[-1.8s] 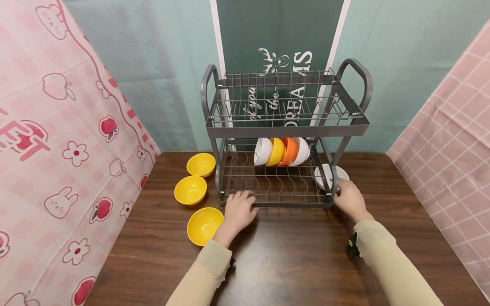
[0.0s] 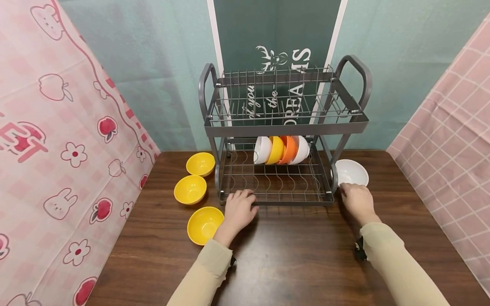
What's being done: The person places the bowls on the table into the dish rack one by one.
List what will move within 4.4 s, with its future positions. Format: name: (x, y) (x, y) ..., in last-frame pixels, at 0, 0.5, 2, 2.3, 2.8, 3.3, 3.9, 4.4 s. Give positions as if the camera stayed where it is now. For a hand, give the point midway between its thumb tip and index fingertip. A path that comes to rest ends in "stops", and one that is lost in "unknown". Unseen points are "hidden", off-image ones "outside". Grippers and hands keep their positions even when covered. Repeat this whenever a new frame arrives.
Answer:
white bowl: (351, 174) (358, 172) (352, 171) (340, 170) (306, 178) (285, 185) (281, 186) (276, 184)
left hand: (261, 205) (262, 205) (257, 194) (264, 195) (275, 193) (274, 189) (269, 190) (266, 190)
right hand: (352, 193) (359, 193) (350, 190) (339, 190) (308, 197) (291, 206) (287, 206) (295, 192)

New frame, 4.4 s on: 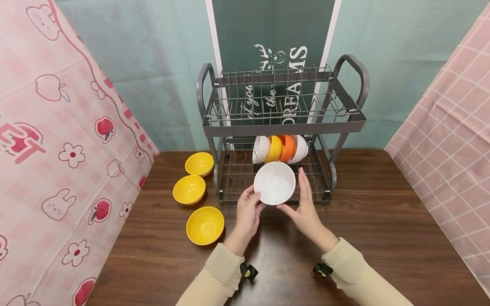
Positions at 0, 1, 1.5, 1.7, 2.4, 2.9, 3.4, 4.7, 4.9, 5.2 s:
white bowl: (275, 184) (272, 183) (269, 176) (265, 176) (254, 177) stops
left hand: (265, 189) (265, 192) (252, 199) (249, 203) (247, 203) (247, 202) (246, 202) (244, 206) (237, 210) (227, 218)
right hand: (293, 191) (282, 188) (276, 181) (271, 180) (258, 179) (253, 178) (251, 178) (268, 191) (271, 198) (273, 205)

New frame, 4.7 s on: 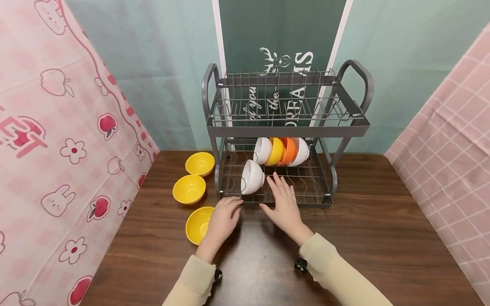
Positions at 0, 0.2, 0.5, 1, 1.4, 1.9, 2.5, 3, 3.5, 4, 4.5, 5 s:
yellow bowl: (201, 225) (201, 225) (201, 225) (205, 223) (203, 223) (198, 220) (196, 209) (205, 202) (224, 199) (240, 201) (252, 203) (256, 203)
left hand: (245, 207) (238, 211) (227, 218) (227, 235) (224, 236) (217, 230) (217, 219) (226, 214) (245, 215) (261, 217) (273, 223) (275, 227)
right hand: (269, 192) (272, 199) (274, 206) (275, 209) (275, 209) (275, 209) (275, 208) (272, 204) (267, 202) (263, 205) (269, 203) (270, 204)

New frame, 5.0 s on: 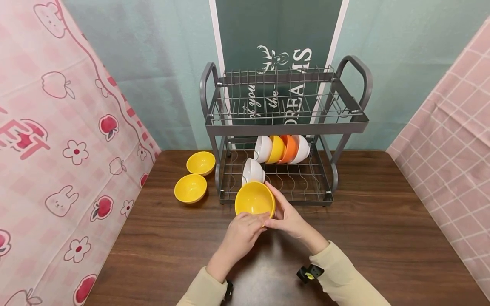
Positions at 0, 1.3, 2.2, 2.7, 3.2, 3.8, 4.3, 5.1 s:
yellow bowl: (255, 201) (265, 191) (280, 182) (283, 180) (280, 182) (278, 182) (276, 180) (273, 177)
left hand: (274, 225) (260, 210) (250, 206) stops
right hand: (269, 202) (279, 192) (293, 184) (293, 182) (289, 182) (285, 181) (282, 180) (276, 176)

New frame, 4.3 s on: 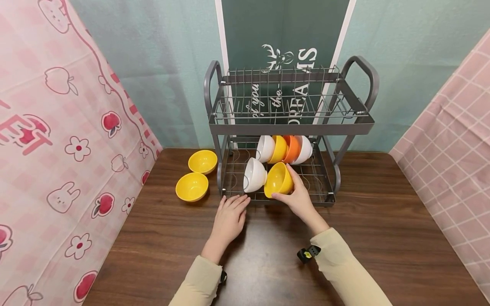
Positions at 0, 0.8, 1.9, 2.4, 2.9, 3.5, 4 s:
yellow bowl: (279, 180) (276, 177) (269, 174) stops
right hand: (285, 180) (279, 176) (269, 174) (268, 174) stops

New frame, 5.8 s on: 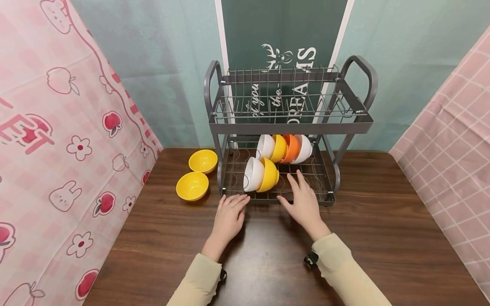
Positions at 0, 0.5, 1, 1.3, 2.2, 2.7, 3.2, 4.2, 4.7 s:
left hand: (251, 205) (251, 205) (247, 205) (239, 204) (209, 197) (208, 197) (204, 196) (201, 202) (200, 206)
right hand: (289, 187) (293, 196) (293, 200) stops

